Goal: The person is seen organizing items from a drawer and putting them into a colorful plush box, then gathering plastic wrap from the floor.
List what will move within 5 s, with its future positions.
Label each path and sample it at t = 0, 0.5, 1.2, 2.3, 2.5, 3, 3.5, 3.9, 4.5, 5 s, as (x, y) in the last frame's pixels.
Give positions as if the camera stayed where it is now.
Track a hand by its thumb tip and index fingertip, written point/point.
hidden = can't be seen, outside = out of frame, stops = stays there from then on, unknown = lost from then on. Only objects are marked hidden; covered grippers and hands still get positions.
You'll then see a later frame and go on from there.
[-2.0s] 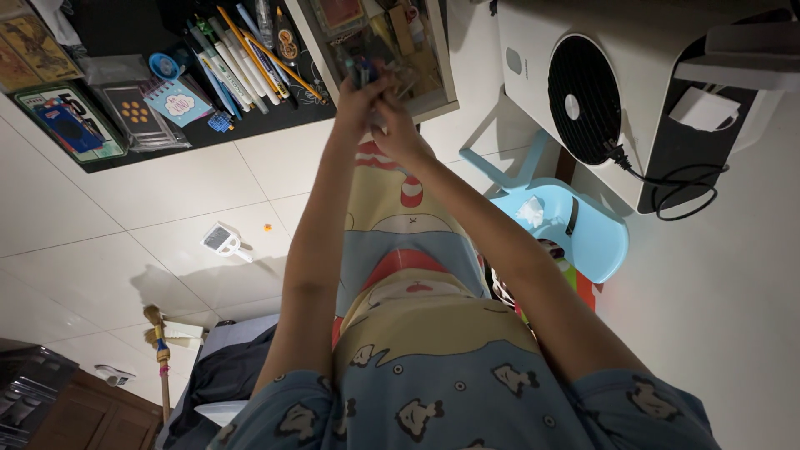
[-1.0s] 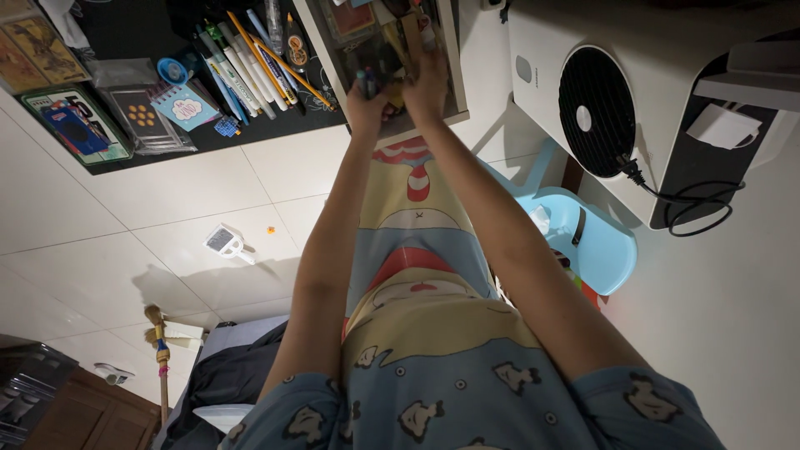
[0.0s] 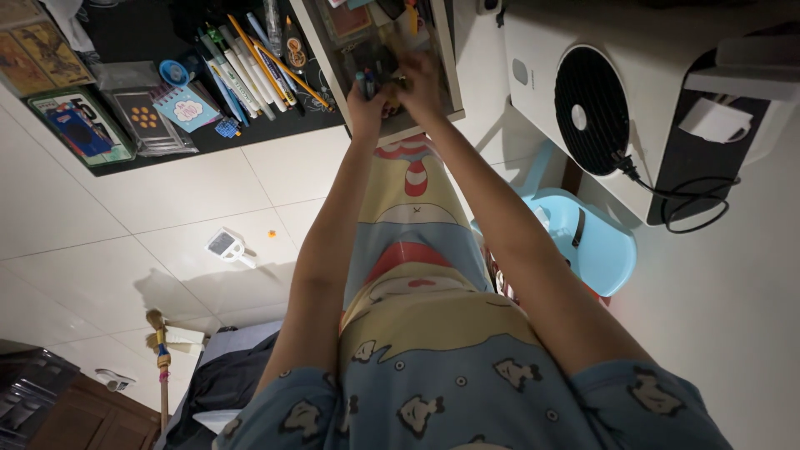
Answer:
bunch of pens and markers: (366, 86) (376, 117) (355, 104) (349, 53) (357, 47) (356, 43) (352, 52) (354, 54) (352, 77) (365, 172)
left hand: (388, 85)/(379, 83) (395, 122)/(388, 124) (383, 110)/(391, 90) (371, 53)/(370, 43) (378, 48)/(373, 37) (380, 38)/(369, 29) (376, 48)/(364, 37) (375, 51)/(362, 42) (370, 75)/(360, 57) (383, 161)/(368, 124)
right hand: (389, 88)/(395, 67) (416, 162)/(403, 144) (423, 93)/(415, 71) (393, 25)/(392, 20) (388, 79)/(381, 49) (395, 43)/(405, 11) (394, 46)/(400, 11) (391, 51)/(392, 26) (380, 130)/(372, 79) (421, 206)/(413, 173)

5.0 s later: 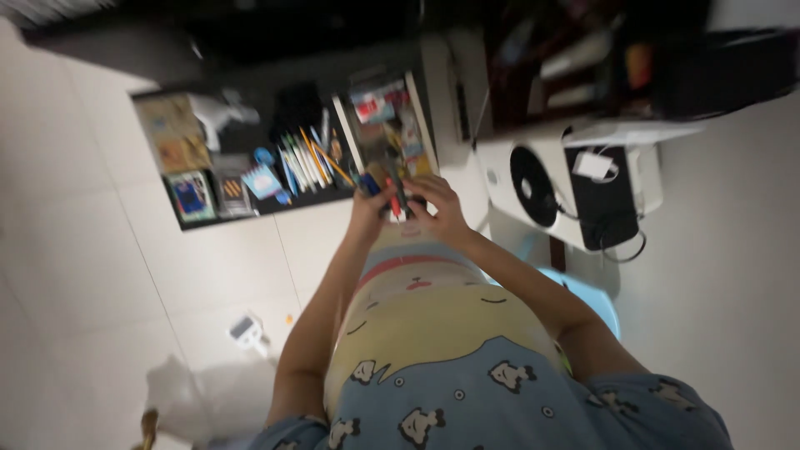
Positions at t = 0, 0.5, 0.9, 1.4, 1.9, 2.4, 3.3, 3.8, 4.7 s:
bunch of pens and markers: (381, 189) (426, 185) (439, 194) (488, 315) outside outside outside (557, 406) (549, 397)
left hand: (392, 189)/(384, 171) (447, 192)/(437, 160) (459, 204)/(453, 170) (496, 327)/(507, 301) outside/(573, 435) outside outside (566, 409)/(561, 398) (552, 405)/(556, 392)
right hand: (413, 203)/(406, 178) (461, 218)/(470, 192) (466, 231)/(482, 212) (483, 360)/(502, 349) outside outside outside (561, 448)/(565, 430) (567, 430)/(566, 423)

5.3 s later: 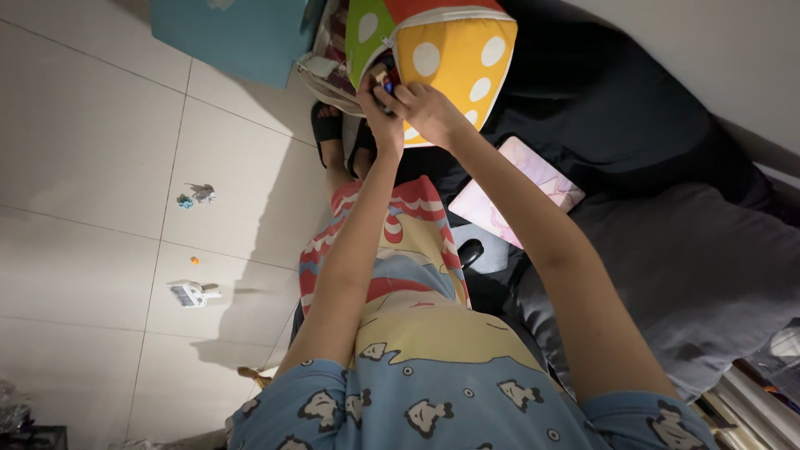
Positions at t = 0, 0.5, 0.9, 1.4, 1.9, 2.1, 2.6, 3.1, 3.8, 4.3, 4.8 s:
colorful plush dice box: (431, 63) (432, 63) (429, 64) (428, 68) (428, 70) (426, 72) (427, 67) (432, 68) (428, 69) (420, 36) (420, 36)
left hand: (401, 91)/(368, 72) (394, 104)/(364, 72) (389, 104)/(360, 75) (386, 103)/(363, 76) (374, 112)/(361, 103) (373, 105)/(359, 105) (372, 114)/(367, 110) (385, 133)/(383, 148) (364, 101)/(362, 115) (365, 129)/(353, 106) (395, 237)/(387, 213)
right hand: (405, 113)/(379, 88) (406, 118)/(386, 89) (399, 117)/(393, 117) (389, 114)/(372, 95) (388, 113)/(376, 101) (384, 109)/(369, 93) (383, 103)/(378, 56) (378, 146)/(397, 75) (379, 146)/(384, 84) (383, 148)/(391, 94) (414, 198)/(436, 195)

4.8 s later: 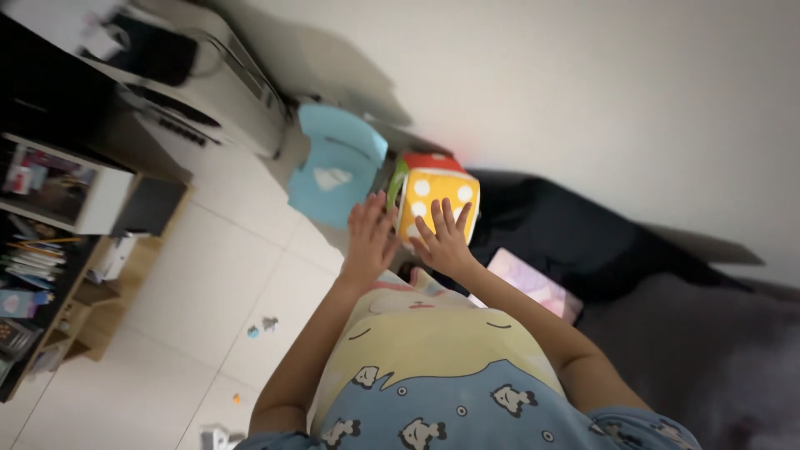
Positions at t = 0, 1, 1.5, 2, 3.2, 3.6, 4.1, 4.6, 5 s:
yellow and light blue card: hidden hidden hidden hidden (146, 201) (152, 201) (82, 203) (101, 194) (101, 178)
left hand: (396, 234)/(389, 204) (187, 306)/(114, 293) (79, 287)/outside outside (148, 205)/(143, 202) (153, 203)/(152, 201) (74, 212)/(68, 206) (92, 207)/(82, 205) (116, 175)/(127, 179)
right hand: (412, 239)/(416, 214) (210, 263)/(180, 264) (116, 263)/(61, 252) (57, 200)/outside (119, 192)/(98, 186) (124, 196)/(100, 187) (89, 192)/(91, 182) (94, 192)/(98, 192) (95, 175)/(98, 175)

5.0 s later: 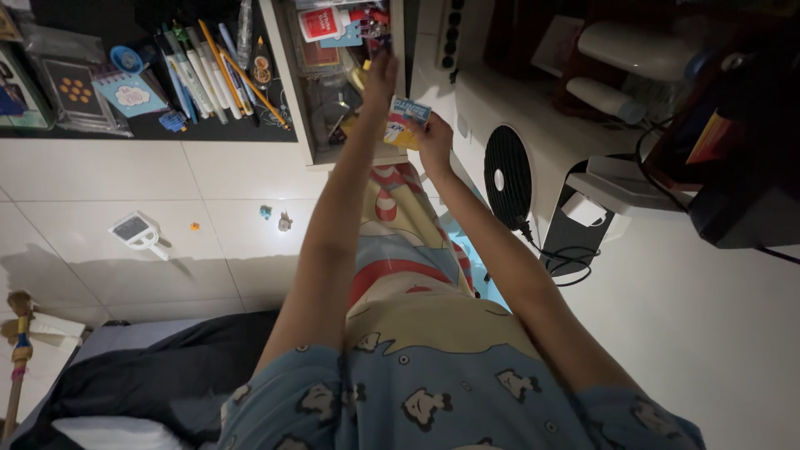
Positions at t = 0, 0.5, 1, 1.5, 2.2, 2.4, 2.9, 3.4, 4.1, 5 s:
yellow and light blue card: (406, 124) (410, 126) (422, 149) (427, 187) (409, 196) (380, 207) (325, 208) (269, 209) (43, 305) (59, 127)
blue and red robot card: (378, 37) (379, 60) (422, 424) outside outside outside outside (252, 437) outside (10, 149)
left hand: (397, 56)/(394, 54) (373, 73)/(370, 55) (357, 183)/(356, 162) (358, 278)/(377, 286) (323, 252)/(327, 234) (333, 233)/(329, 216) (372, 305)/(375, 310) (276, 255)/(264, 245) (38, 338)/(28, 333) (28, 140)/(19, 130)
right hand: (408, 118)/(407, 113) (409, 121)/(412, 115) (425, 145)/(417, 138) (458, 176)/(433, 168) (418, 196)/(405, 168) (395, 205)/(382, 173) (384, 212)/(364, 191) (317, 225)/(307, 196) (101, 305)/(72, 300) (91, 137)/(93, 119)

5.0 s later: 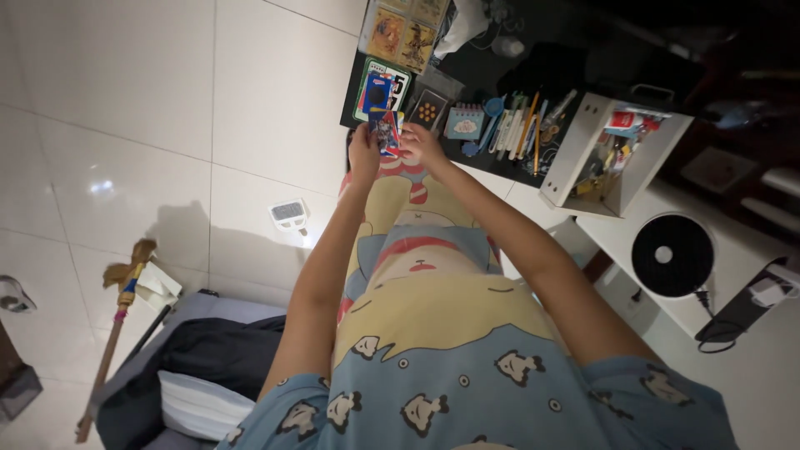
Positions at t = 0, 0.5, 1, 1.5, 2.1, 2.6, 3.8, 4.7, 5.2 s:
yellow and light blue card: (388, 125) (385, 94) (384, 88) (386, 86) hidden hidden hidden hidden hidden
blue and red robot card: (388, 135) (383, 106) (381, 100) (383, 98) (391, 87) stops
left hand: (374, 130)/(370, 120) (375, 114)/(367, 93) (377, 107)/(367, 78) (372, 106)/(369, 75) (400, 171)/(406, 137) (475, 284)/(506, 270) (668, 254)/(734, 245) (560, 167)/(558, 145) (569, 167)/(569, 152)
right hand: (402, 138)/(401, 125) (386, 123)/(398, 103) (386, 109)/(401, 83) (390, 111)/(403, 78) (421, 175)/(433, 159) (487, 269)/(513, 294) (660, 273)/(700, 265) (597, 205)/(608, 190) (594, 203)/(601, 186)

